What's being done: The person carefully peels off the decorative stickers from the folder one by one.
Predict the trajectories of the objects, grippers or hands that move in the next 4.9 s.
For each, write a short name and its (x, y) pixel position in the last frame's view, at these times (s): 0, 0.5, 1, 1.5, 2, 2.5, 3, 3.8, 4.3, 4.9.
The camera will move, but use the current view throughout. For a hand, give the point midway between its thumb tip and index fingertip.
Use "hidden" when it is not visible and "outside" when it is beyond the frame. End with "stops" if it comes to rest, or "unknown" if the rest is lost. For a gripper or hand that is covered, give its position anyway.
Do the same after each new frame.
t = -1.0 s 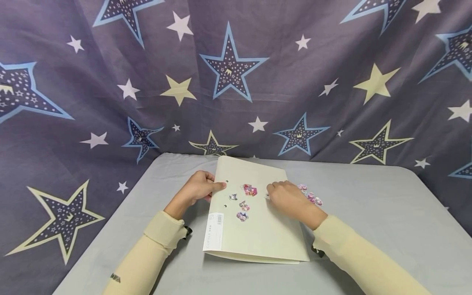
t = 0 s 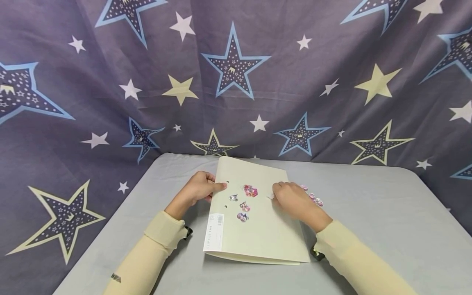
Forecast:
small blue-grey cartoon sticker: (271, 197) (276, 196) (286, 194) (303, 194) (304, 195) (302, 197) (301, 197) hidden hidden hidden
right hand: (271, 195) (275, 194) (287, 188) (306, 184) (307, 194) (302, 199) (302, 198) (287, 194) (277, 195) (254, 199)

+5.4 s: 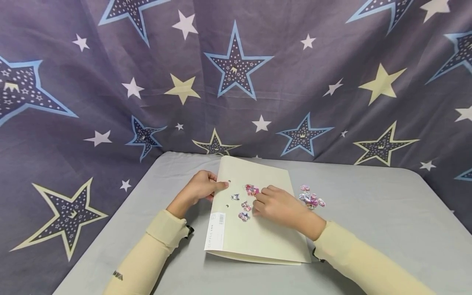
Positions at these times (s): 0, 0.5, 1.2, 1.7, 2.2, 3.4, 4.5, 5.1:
right hand: (250, 207) (245, 213) (245, 216) (243, 217) (243, 216) (243, 212) stops

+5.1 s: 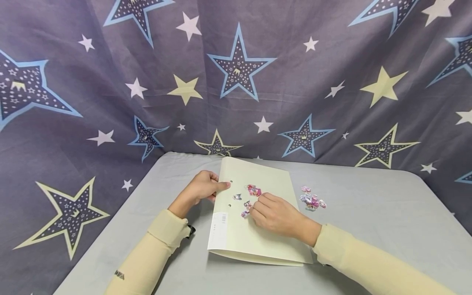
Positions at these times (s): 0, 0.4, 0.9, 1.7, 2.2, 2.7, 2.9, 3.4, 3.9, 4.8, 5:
purple and pink cartoon sticker: (246, 215) (248, 213) (260, 208) (285, 193) (301, 188) (305, 192) (305, 192) (305, 196) (305, 194) hidden hidden
right hand: (247, 211) (249, 209) (261, 200) (285, 190) (302, 184) (308, 184) (305, 187) (304, 191) (305, 189) (289, 187) (281, 187)

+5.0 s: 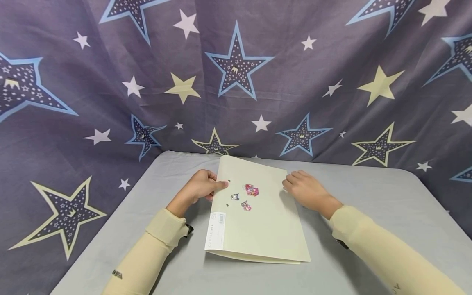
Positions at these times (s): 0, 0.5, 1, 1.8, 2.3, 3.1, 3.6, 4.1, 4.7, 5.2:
right hand: (279, 185) (265, 184) (257, 189) (252, 191) stops

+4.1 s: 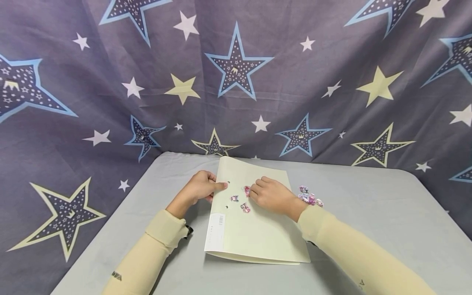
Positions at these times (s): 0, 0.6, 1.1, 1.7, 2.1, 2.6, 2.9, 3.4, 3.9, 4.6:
large red and pink cartoon sticker: (247, 191) (248, 191) (249, 191) (254, 188) (266, 182) (280, 179) (288, 179) (299, 186) stops
right hand: (248, 191) (248, 191) (250, 191) (258, 188) (270, 184) (284, 181) (291, 181) (298, 184) stops

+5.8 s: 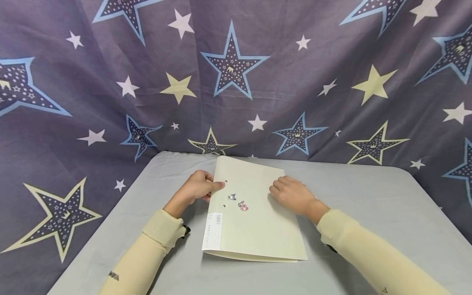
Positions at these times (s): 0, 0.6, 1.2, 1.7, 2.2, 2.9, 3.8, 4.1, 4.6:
right hand: (268, 191) (253, 197) (246, 199) (243, 200) stops

